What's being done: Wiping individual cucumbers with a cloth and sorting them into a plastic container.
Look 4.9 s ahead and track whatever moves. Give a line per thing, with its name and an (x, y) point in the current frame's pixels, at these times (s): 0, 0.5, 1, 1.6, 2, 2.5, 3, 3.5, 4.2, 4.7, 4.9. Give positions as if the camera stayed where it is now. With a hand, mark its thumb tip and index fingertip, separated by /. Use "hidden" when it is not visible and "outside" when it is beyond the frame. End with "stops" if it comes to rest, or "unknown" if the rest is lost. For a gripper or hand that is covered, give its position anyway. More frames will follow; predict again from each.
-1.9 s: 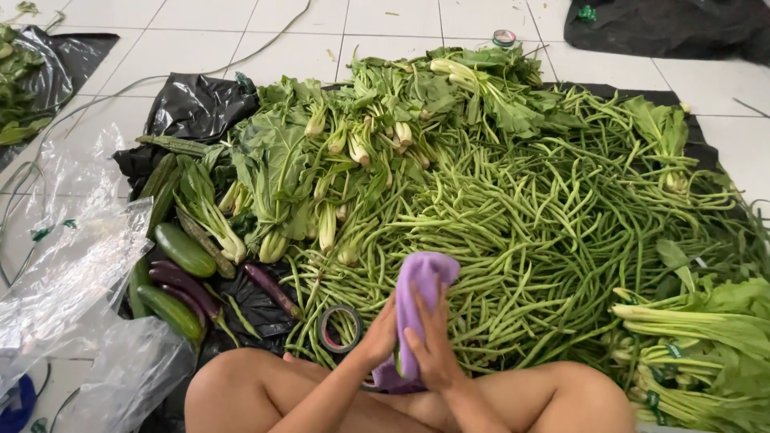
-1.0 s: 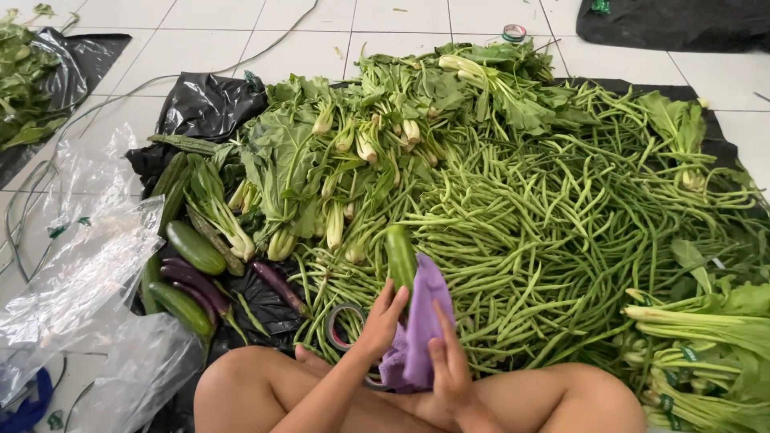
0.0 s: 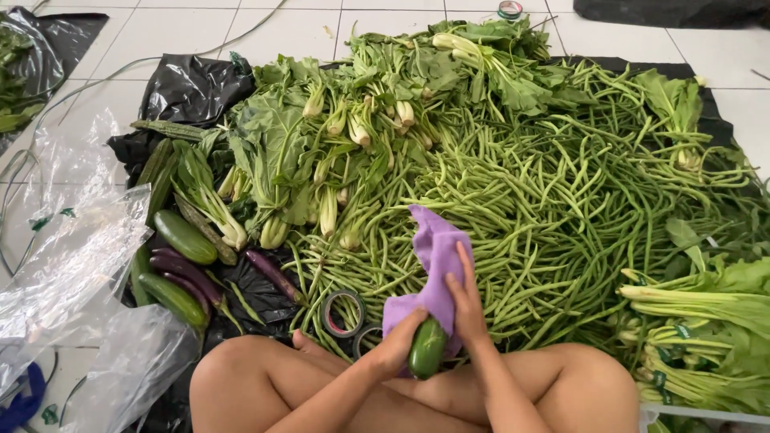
green cucumber: (428, 342) (427, 336) (426, 329) (424, 327) (424, 326) (405, 298) (377, 265) (399, 312) (395, 290) (390, 262) (416, 310)
purple cloth: (434, 279) (403, 288) (450, 299) (406, 303) (442, 292) (430, 312) (404, 309) (406, 312) (410, 312) (407, 312) (421, 304)
left hand: (420, 311)/(438, 322) (414, 302)/(431, 306) (420, 299)/(442, 323) (380, 273)/(399, 279) (420, 309)/(433, 318) (349, 268)/(410, 278) (366, 269)/(379, 271) (383, 280)/(404, 287) (386, 279)/(411, 286) (384, 278)/(409, 285) (412, 296)/(426, 286)
right hand: (446, 276)/(457, 243) (405, 316)/(398, 278) (473, 265)/(454, 264) (402, 330)/(388, 287) (471, 268)/(460, 260) (466, 270)/(455, 261) (402, 323)/(395, 293) (419, 307)/(410, 275) (412, 339)/(411, 283) (401, 327)/(400, 283) (425, 295)/(435, 254)

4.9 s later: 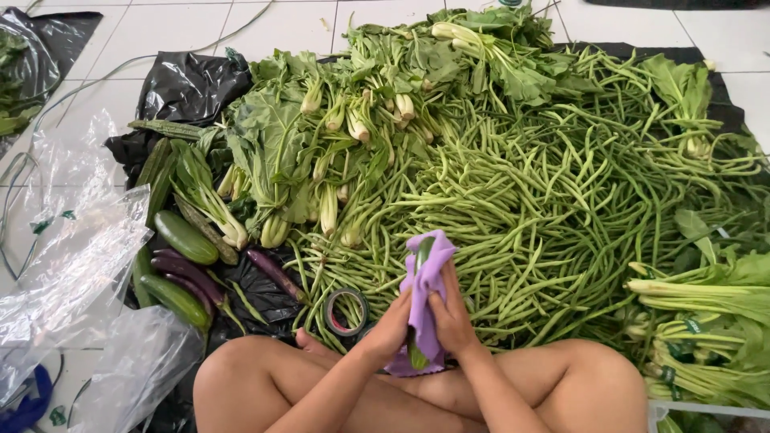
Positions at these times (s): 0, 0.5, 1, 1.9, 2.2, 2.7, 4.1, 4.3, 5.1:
green cucumber: (420, 307) (397, 256) (410, 300) (434, 320) (441, 326) (439, 319) (405, 332) (417, 340) (429, 230)
purple cloth: (425, 301) (410, 299) (416, 298) (448, 302) (446, 297) (448, 297) (421, 296) (430, 298) (429, 289)
left hand: (416, 293)/(430, 282) (397, 289)/(386, 262) (422, 310)/(429, 289) (440, 339)/(437, 297) (435, 357)/(436, 313) (426, 344)/(427, 299) (418, 302)/(420, 284) (424, 312)/(432, 293) (419, 275)/(432, 268)
right hand: (428, 292)/(439, 250) (401, 311)/(414, 277) (412, 316)/(418, 274) (485, 272)/(474, 273) (473, 278)/(467, 270) (470, 267)/(471, 262) (420, 289)/(428, 248) (437, 278)/(446, 240) (423, 293)/(428, 252)

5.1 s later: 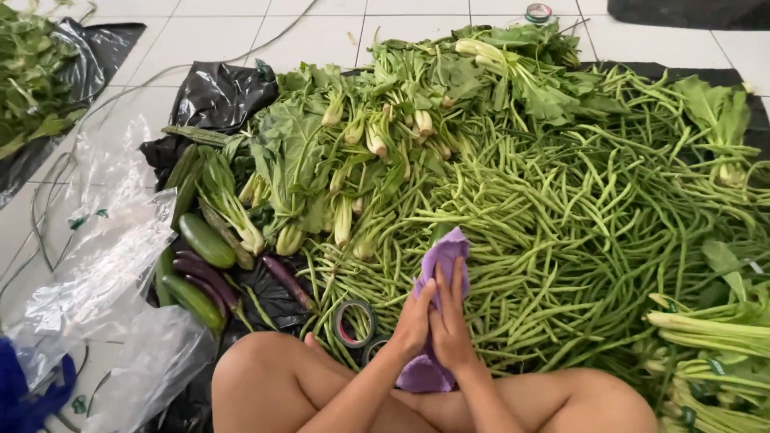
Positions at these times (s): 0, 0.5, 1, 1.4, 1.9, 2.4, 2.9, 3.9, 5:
green cucumber: (440, 241) (428, 263) (411, 294) (401, 264) (417, 276) (422, 319) (427, 363) (420, 276) (434, 332)
purple cloth: (438, 301) (450, 287) (443, 313) (415, 328) (424, 321) (416, 308) (428, 309) (452, 316) (435, 299)
left hand: (429, 286)/(442, 279) (476, 314)/(462, 280) (366, 293)/(427, 271) (393, 265)/(414, 274) (420, 301)/(422, 278) (405, 289)/(401, 271) (427, 309)/(424, 284) (370, 271)/(421, 273) (428, 305)/(446, 317)
right hand: (432, 304)/(438, 263) (474, 265)/(483, 235) (485, 269)/(478, 252) (420, 324)/(424, 286) (419, 315)/(420, 269) (417, 317)/(407, 276) (432, 288)/(437, 253) (496, 272)/(485, 261) (450, 280)/(444, 255)

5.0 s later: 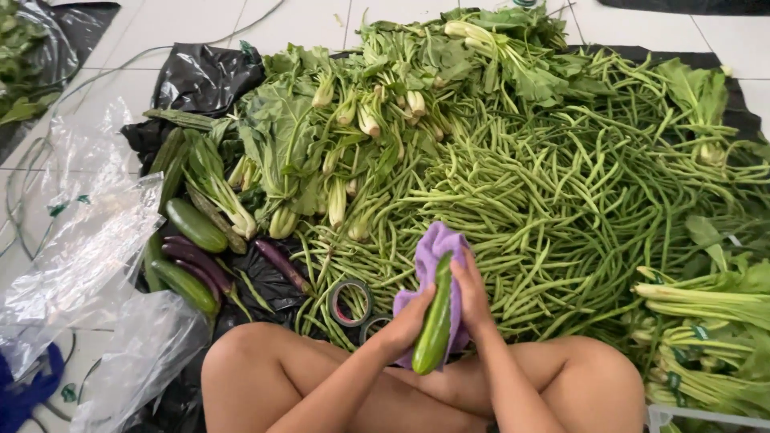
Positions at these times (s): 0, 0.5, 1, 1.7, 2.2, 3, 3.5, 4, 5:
green cucumber: (434, 315) (434, 266) (406, 261) (425, 332) (422, 336) (426, 336) (446, 309) (453, 302) (410, 237)
purple cloth: (436, 283) (442, 303) (403, 302) (429, 272) (444, 295) (428, 291) (432, 282) (431, 286) (413, 304)
left hand: (429, 289)/(446, 301) (382, 258)/(410, 258) (378, 256)/(401, 255) (418, 280)/(434, 289) (424, 287)/(441, 298) (425, 288)/(443, 301) (459, 324)/(442, 279) (459, 340)/(436, 277) (399, 276)/(405, 269)
right hand: (451, 263)/(444, 240) (501, 258)/(487, 254) (406, 315)/(394, 286) (440, 270)/(446, 235) (445, 276)/(433, 265) (446, 283)/(436, 269) (475, 257)/(463, 256) (478, 261)/(466, 258) (405, 294)/(409, 261)

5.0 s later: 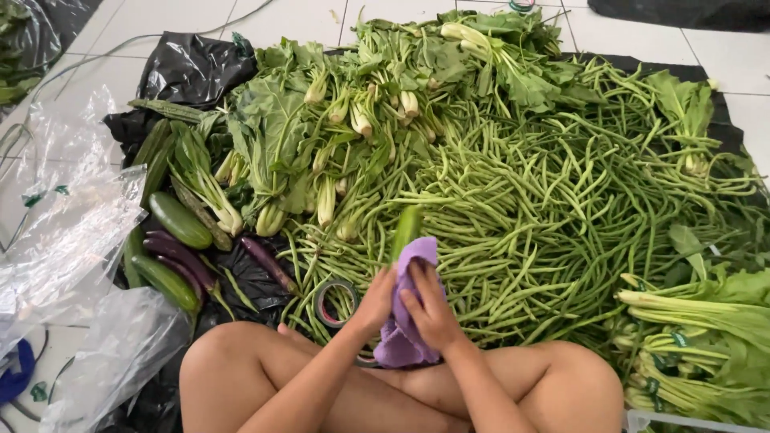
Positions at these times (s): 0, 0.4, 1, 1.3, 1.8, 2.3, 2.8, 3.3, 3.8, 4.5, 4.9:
green cucumber: (408, 237) (441, 304) (415, 258) (397, 262) (398, 269) (422, 339) (420, 253) (405, 285) (378, 262) (410, 262) (419, 340)
purple cloth: (409, 303) (445, 310) (431, 308) (419, 315) (410, 314) (423, 295) (407, 311) (429, 304) (404, 318) (405, 305) (422, 285)
left hand: (395, 275)/(401, 268) (443, 327)/(438, 301) (381, 255)/(390, 260) (364, 249)/(405, 256) (380, 261)/(418, 272) (417, 288)/(440, 302) (392, 269)/(410, 277) (391, 273)/(399, 258) (389, 277)/(415, 280) (410, 290)/(427, 301) (415, 300)/(431, 310)
right hand: (401, 293)/(406, 261) (489, 255)/(486, 251) (472, 279)/(465, 262) (430, 313)/(420, 294) (411, 319)/(420, 270) (433, 274)/(447, 235) (402, 310)/(390, 277) (410, 318)/(416, 273) (392, 359)/(363, 332) (405, 318)/(395, 287) (430, 286)/(418, 263)

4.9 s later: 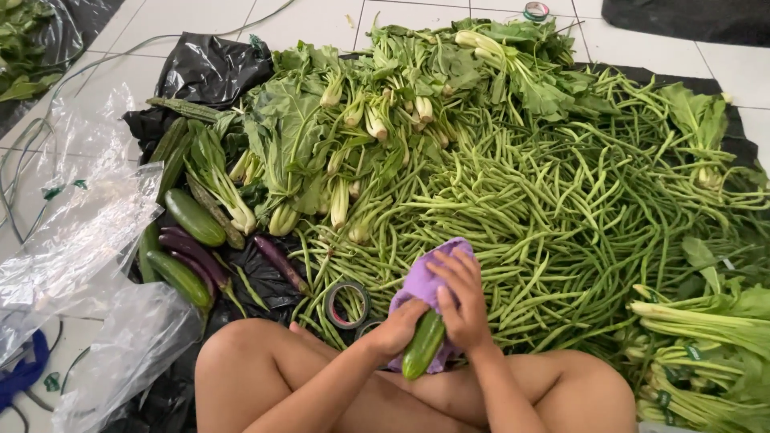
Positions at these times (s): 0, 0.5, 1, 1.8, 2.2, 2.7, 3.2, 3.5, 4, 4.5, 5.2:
green cucumber: (423, 343) (435, 333) (442, 309) (430, 235) (441, 310) (440, 314) (422, 290) (436, 236) (427, 273) (411, 256) (429, 256)
purple cloth: (431, 289) (425, 304) (438, 311) (426, 301) (438, 316) (450, 319) (440, 306) (420, 301) (436, 320) (416, 319) (407, 316)
left hand: (422, 303)/(436, 313) (432, 305)/(440, 299) (435, 308)/(433, 310) (405, 279)/(411, 271) (442, 312)/(441, 299) (425, 299)/(441, 318) (418, 286)/(423, 276) (412, 272)/(413, 267) (414, 278)/(392, 247) (405, 270)/(418, 274) (402, 274)/(415, 279)
right hand: (438, 289)/(427, 266) (465, 263)/(452, 268) (492, 265)/(481, 265) (402, 305)/(400, 268) (493, 258)/(478, 284) (507, 258)/(487, 271) (447, 276)/(470, 243) (414, 294)/(413, 257) (491, 268)/(481, 260) (392, 324)/(395, 279) (412, 315)/(407, 273)

